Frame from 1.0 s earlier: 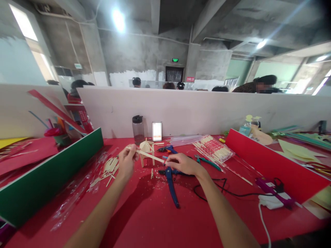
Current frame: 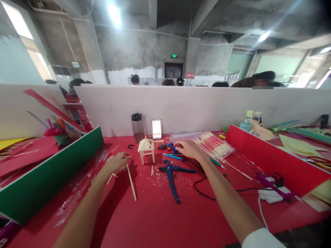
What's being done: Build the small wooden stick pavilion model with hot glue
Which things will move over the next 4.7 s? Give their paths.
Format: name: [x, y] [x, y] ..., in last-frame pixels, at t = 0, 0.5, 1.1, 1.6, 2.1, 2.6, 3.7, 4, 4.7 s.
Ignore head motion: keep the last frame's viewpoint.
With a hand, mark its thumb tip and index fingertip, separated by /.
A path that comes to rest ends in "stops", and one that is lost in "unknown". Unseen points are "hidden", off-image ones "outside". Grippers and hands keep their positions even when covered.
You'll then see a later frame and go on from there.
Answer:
short wooden stick: [153, 170] [153, 170] [154, 167] [156, 164] [155, 156] [156, 150] [153, 149] stops
dark blue pipe cutter: [171, 176] [171, 176] [171, 176] [171, 176] [172, 173] [167, 165] [165, 164] [165, 165] [162, 159]
left hand: [132, 157]/[130, 159] [137, 165]/[133, 164] unknown
right hand: [177, 148]/[174, 147] [168, 163]/[167, 164] [169, 161]/[168, 162] [170, 161]/[172, 160] [168, 174]/[173, 166] [164, 158]/[161, 158] [162, 160]/[160, 161] stops

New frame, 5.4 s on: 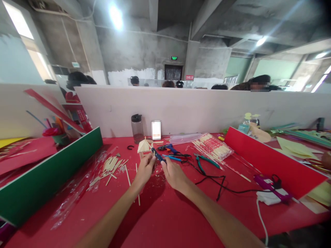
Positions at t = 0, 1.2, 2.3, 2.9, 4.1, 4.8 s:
dark blue pipe cutter: [161, 160] [162, 159] [164, 158] [162, 159] [166, 167] [167, 172]
left hand: [157, 157]/[155, 163] [157, 156]/[156, 162] [159, 156]/[158, 164] [156, 156]/[156, 161] [152, 153]/[154, 159] [152, 153]/[154, 157]
right hand: [162, 162]/[162, 164] [163, 162]/[166, 160] [168, 157]/[169, 162] [163, 160]/[161, 163] [166, 170]/[172, 166] [163, 173]/[170, 164]

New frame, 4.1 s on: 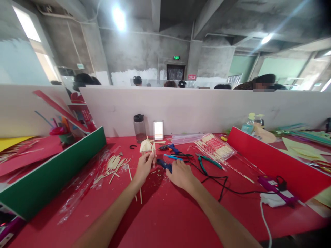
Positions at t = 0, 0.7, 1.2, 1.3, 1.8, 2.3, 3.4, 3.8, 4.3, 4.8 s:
dark blue pipe cutter: [168, 167] [169, 172] [168, 175] stops
right hand: [168, 169]/[174, 166] [165, 172]/[172, 164] [166, 164]/[170, 159] [166, 160]/[166, 157] [157, 144]/[150, 136] [152, 146]/[148, 139] [153, 146]/[148, 139] [162, 139]/[158, 134] [172, 154]/[172, 154] [165, 150]/[166, 149]

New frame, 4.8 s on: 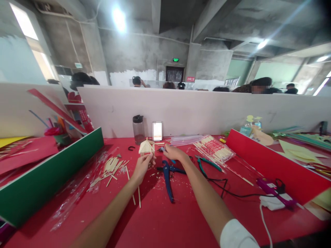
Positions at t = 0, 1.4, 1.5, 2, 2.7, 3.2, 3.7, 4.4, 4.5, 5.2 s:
light blue pen: [171, 158] [164, 143] [164, 138] [159, 142] [159, 143] [159, 143] [161, 141] [166, 154] [166, 154] [168, 145]
right hand: [164, 152]/[165, 151] [160, 140]/[156, 136] [159, 139]/[155, 136] [153, 146]/[152, 148] [153, 147]/[152, 147] [154, 147]/[152, 147] [156, 144]/[154, 145] [166, 155]/[161, 152] [166, 155]/[161, 152] [161, 149]/[159, 143]

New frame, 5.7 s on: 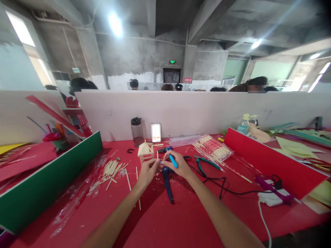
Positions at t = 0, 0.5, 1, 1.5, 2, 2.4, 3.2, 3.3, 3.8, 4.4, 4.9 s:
dark blue pipe cutter: [167, 178] [167, 178] [167, 178] [167, 178] [167, 178] [167, 178] [169, 175] [169, 174] [167, 166] stops
light blue pen: [173, 161] [177, 151] [173, 155] [170, 155] [170, 152] [169, 158] [166, 162] stops
left hand: [161, 160]/[163, 163] [156, 157]/[158, 160] [155, 156]/[158, 158] [157, 157]/[159, 159] [159, 158]/[161, 160] [157, 159]/[160, 162] [154, 159]/[157, 162] stops
right hand: [164, 163]/[165, 160] [172, 150]/[167, 153] [166, 156]/[165, 156] [165, 156]/[164, 155] [167, 153]/[165, 153] [172, 159]/[172, 158] [165, 182]/[173, 168] [167, 181]/[173, 166] [165, 167]/[165, 165] [165, 167]/[165, 168] [165, 167]/[165, 168]

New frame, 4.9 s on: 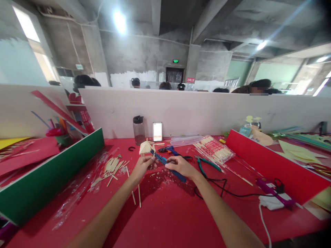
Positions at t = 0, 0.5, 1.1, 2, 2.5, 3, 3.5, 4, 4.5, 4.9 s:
dark blue pipe cutter: [167, 164] [166, 164] [165, 161] [164, 163] [164, 163] [162, 164] stops
left hand: [156, 157]/[158, 163] [156, 157]/[158, 163] [153, 158]/[151, 159] [155, 160]/[156, 156] [155, 161]/[156, 157] [155, 162]/[157, 158] [153, 164]/[156, 159] stops

